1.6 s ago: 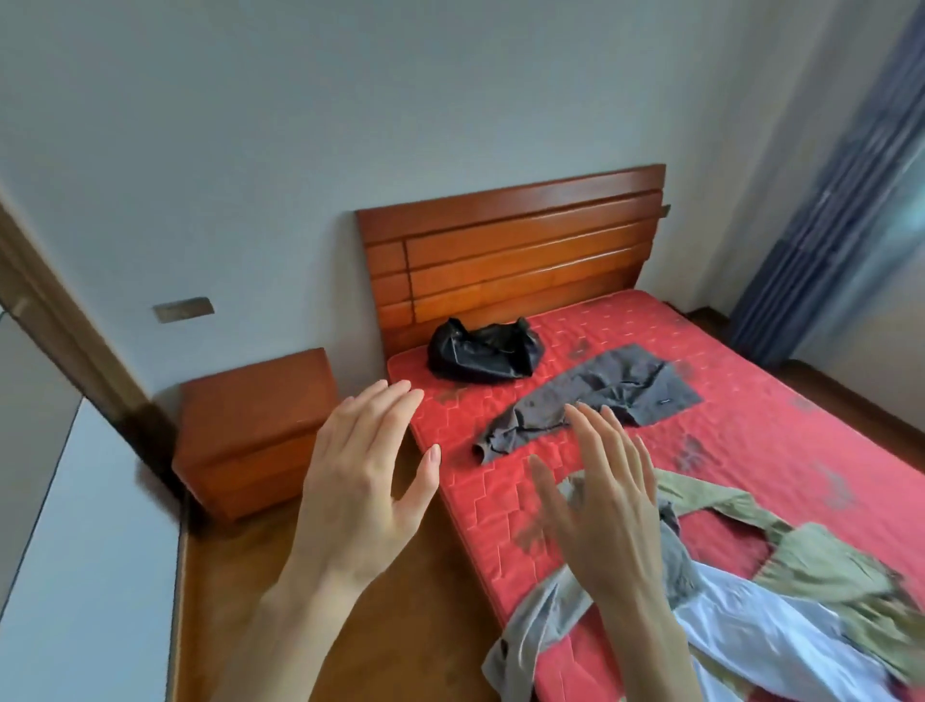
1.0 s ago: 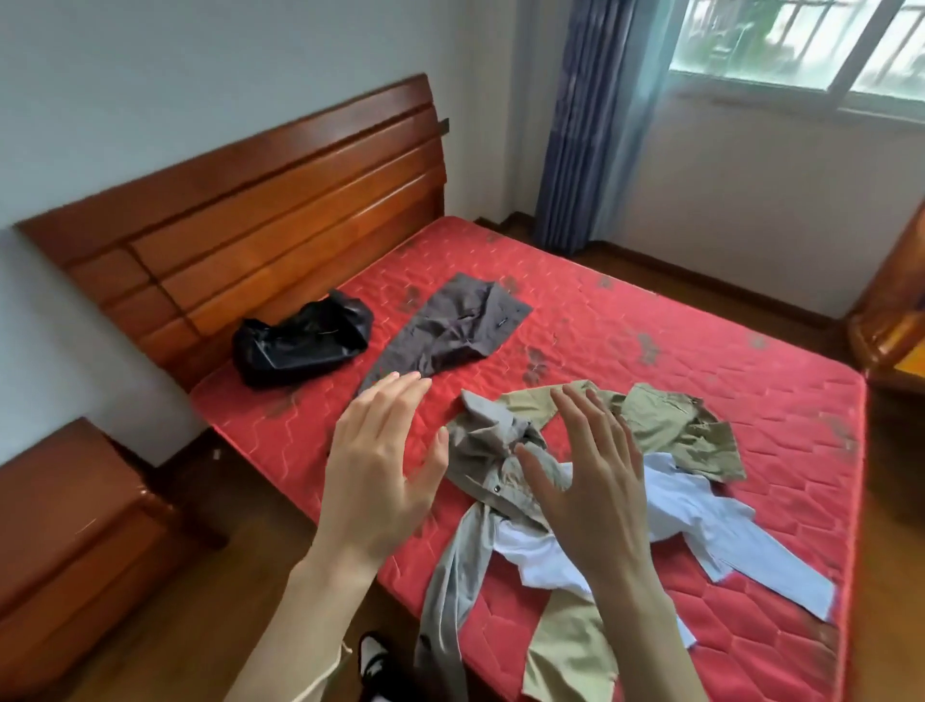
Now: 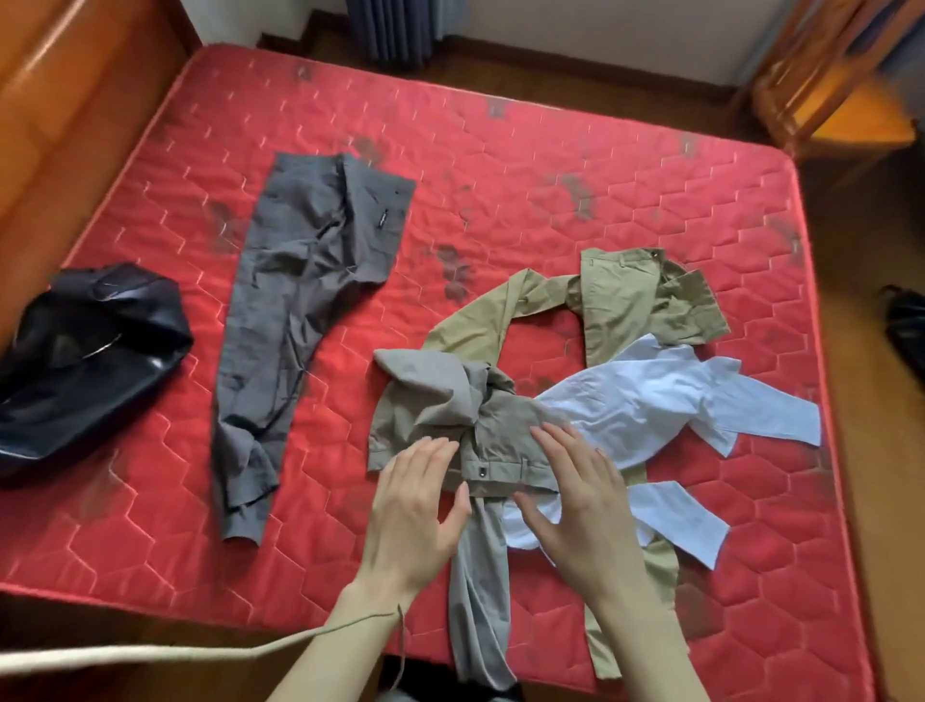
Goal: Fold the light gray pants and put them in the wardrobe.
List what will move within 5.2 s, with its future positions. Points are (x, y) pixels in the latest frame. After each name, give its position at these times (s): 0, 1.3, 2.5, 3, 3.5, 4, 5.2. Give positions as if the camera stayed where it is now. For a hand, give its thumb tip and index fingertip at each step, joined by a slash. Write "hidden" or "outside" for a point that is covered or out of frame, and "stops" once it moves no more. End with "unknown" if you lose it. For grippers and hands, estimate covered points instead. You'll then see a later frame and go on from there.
light gray pants: (474, 441) (496, 437) (703, 449) (800, 245) (654, 210) (521, 86) outside
left hand: (462, 486)/(456, 446) (490, 429)/(498, 428) outside unknown
right hand: (518, 494)/(536, 429) (584, 479)/(576, 452) outside unknown

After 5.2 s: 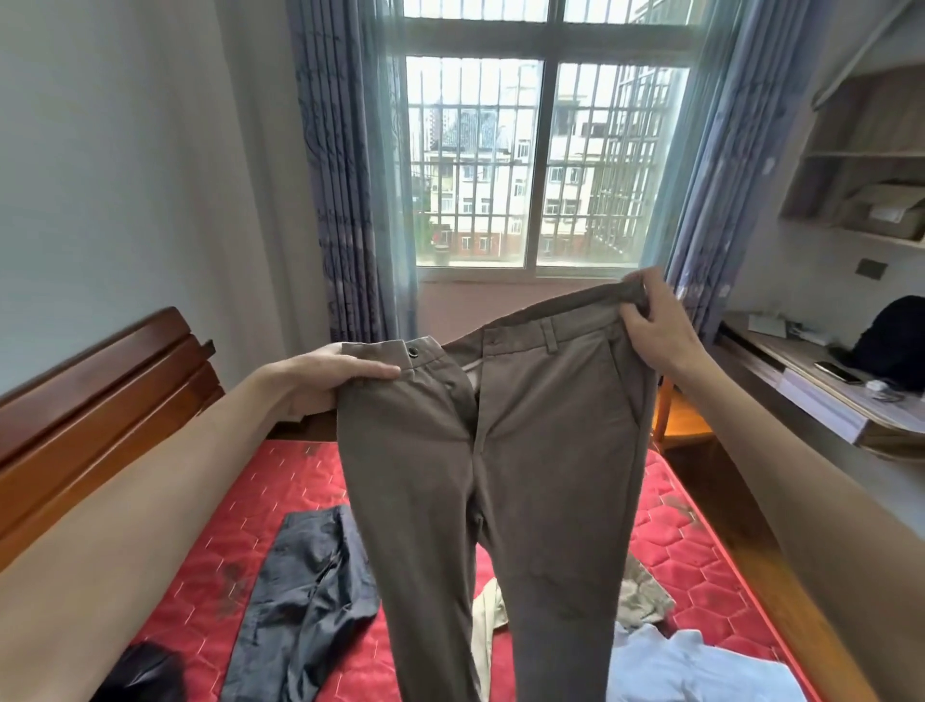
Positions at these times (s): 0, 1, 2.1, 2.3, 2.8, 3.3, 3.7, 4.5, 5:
light gray pants: (499, 485) (537, 503) (495, 509) (485, 499) (471, 503) (486, 505) (460, 503) (421, 534) (420, 560)
left hand: (400, 379)/(408, 371) (398, 512)/(422, 485) (409, 385)/(407, 377) (424, 351)/(408, 362) (484, 345)/(478, 332) (484, 386)/(481, 339) (420, 367)/(434, 341) (407, 362)/(403, 335) (404, 409)/(396, 394)
right hand: (623, 302)/(621, 293) (627, 301)/(622, 295) (608, 380)/(604, 346) (568, 389)/(574, 366) (495, 360)/(503, 355) (516, 338)/(491, 348) (500, 366)/(537, 310) (465, 415)/(472, 392) (436, 421)/(433, 405)

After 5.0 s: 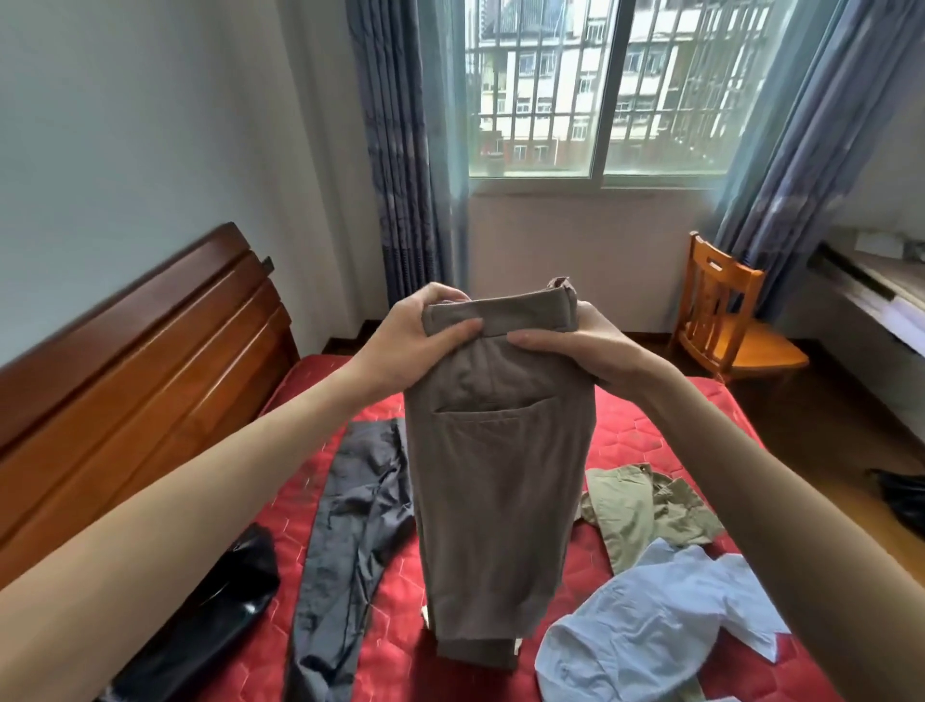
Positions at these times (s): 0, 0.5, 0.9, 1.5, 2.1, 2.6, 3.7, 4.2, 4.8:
light gray pants: (494, 478) (437, 493) (447, 345) (446, 378) (457, 552) (465, 595) (468, 538) (471, 527) (474, 533)
left hand: (478, 326)/(467, 310) (409, 424)/(402, 417) (418, 215)/(419, 216) (413, 388)/(424, 383) outside outside (459, 568)/(454, 543) (466, 521)/(467, 499) (469, 560)/(473, 534)
right hand: (514, 341)/(508, 324) (450, 413)/(451, 409) (462, 214)/(462, 211) (460, 393)/(461, 378) outside/(465, 700) outside (488, 528)/(501, 516) (485, 466)/(486, 472) (488, 491)/(502, 475)

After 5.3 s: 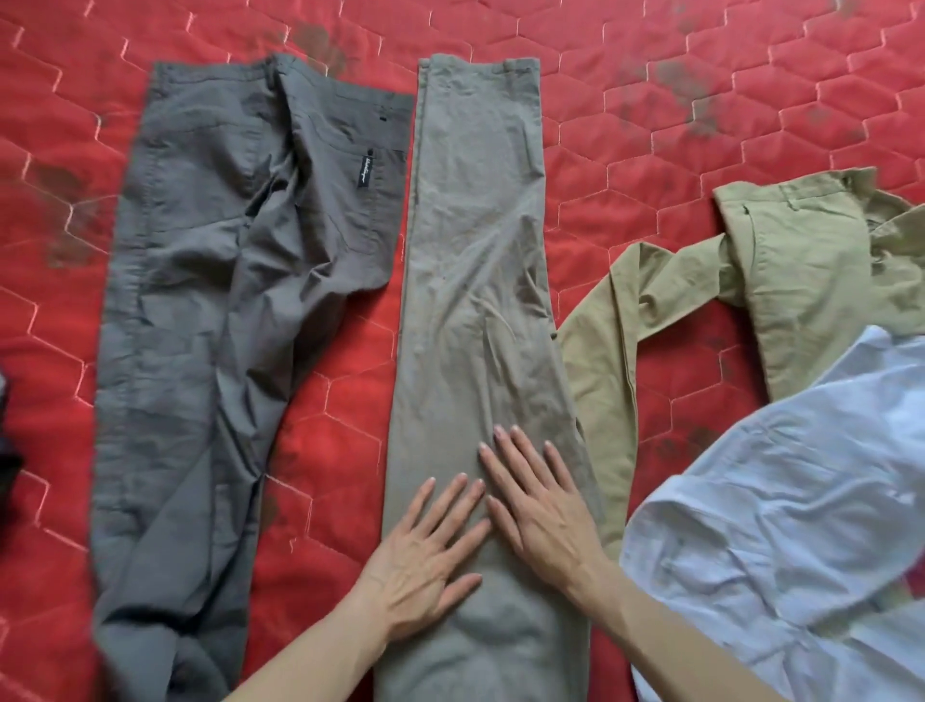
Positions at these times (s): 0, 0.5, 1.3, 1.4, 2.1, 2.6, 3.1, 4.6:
light gray pants: (480, 398) (483, 467) (491, 484) (494, 491) (482, 471) (483, 453) (487, 441) (477, 512)
left hand: (472, 573)/(483, 507) (383, 683)/(447, 636) outside/(480, 694) outside/(477, 676) (423, 604)/(403, 636) (426, 535)/(394, 594) (457, 552)/(462, 506) (376, 690)/(421, 636)
right hand: (492, 495)/(491, 443) (513, 673)/(489, 614) outside/(509, 693) outside/(533, 672) (552, 577)/(548, 601) (575, 524)/(570, 540) (495, 558)/(504, 505) (605, 662)/(585, 624)

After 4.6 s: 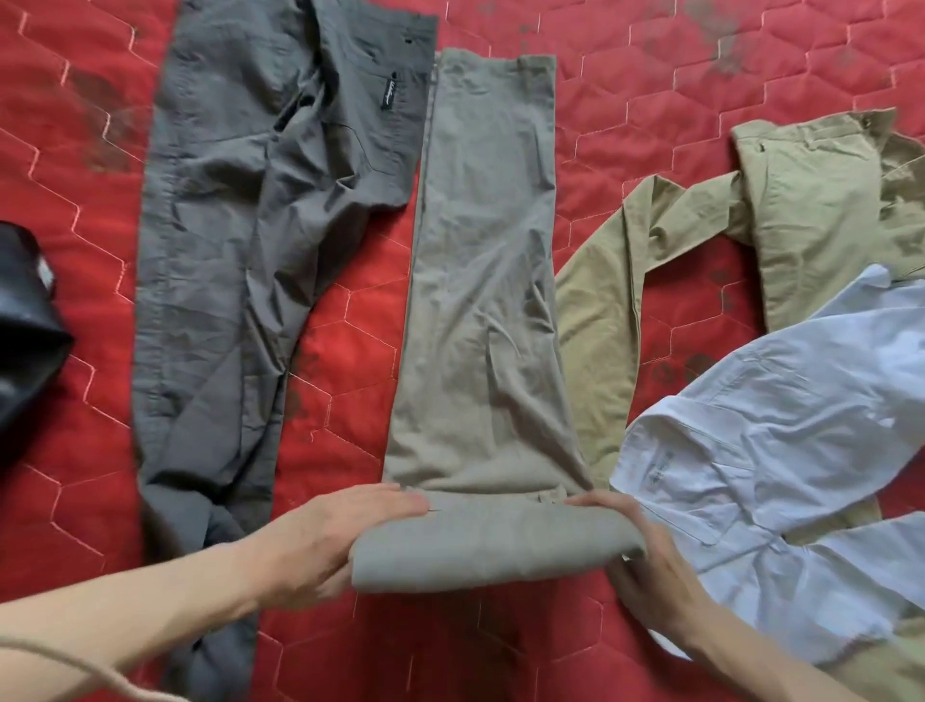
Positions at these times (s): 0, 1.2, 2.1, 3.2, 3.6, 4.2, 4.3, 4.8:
light gray pants: (484, 398) (476, 377) (480, 365) (479, 346) (478, 330) (481, 340) (479, 342) (482, 349)
left hand: (389, 535)/(429, 500) (413, 404)/(419, 360) (418, 486)/(463, 416) (410, 329)/(399, 329) (450, 380)/(446, 324) (409, 457)/(468, 368) (410, 459)/(462, 374) (424, 412)/(459, 343)
right hand: (592, 527)/(576, 490) (539, 469)/(554, 420) (559, 490)/(557, 438) (571, 314)/(546, 329) (502, 360)/(523, 316) (500, 442)/(507, 365) (502, 441)/(510, 367) (540, 417)/(553, 363)

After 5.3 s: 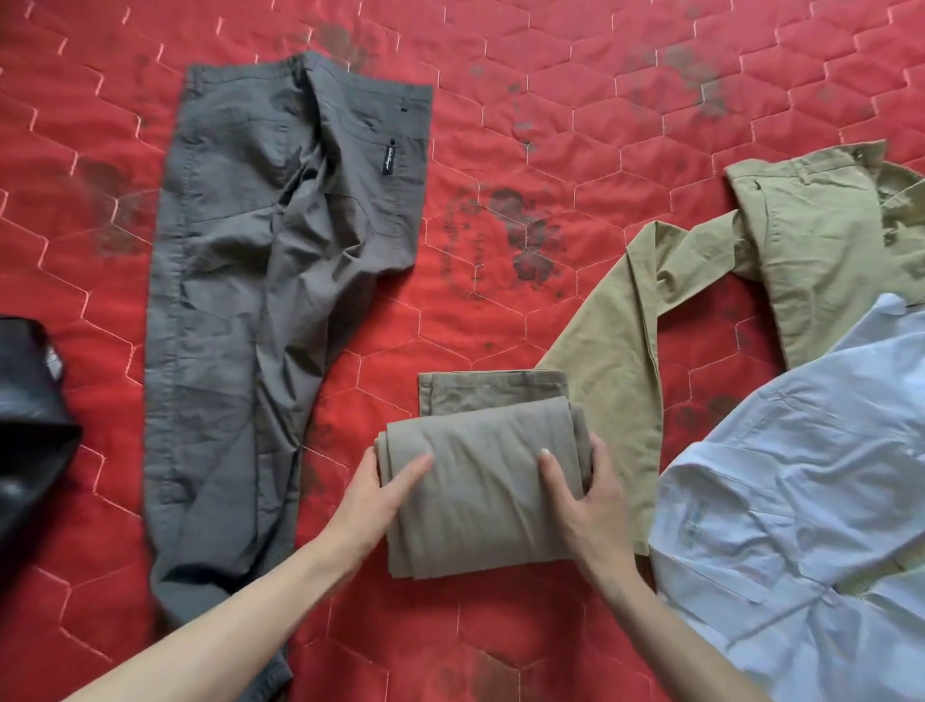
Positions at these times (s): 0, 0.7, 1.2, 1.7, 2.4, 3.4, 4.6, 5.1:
light gray pants: (484, 481) (496, 458) (489, 437) (494, 441) hidden hidden hidden hidden
left hand: (436, 463)/(414, 445) (441, 438)/(429, 424) (437, 409)/(412, 399) (445, 405)/(441, 415) unknown
right hand: (543, 455)/(566, 441) (569, 440)/(588, 424) (559, 400)/(582, 388) (539, 396)/(528, 414) unknown

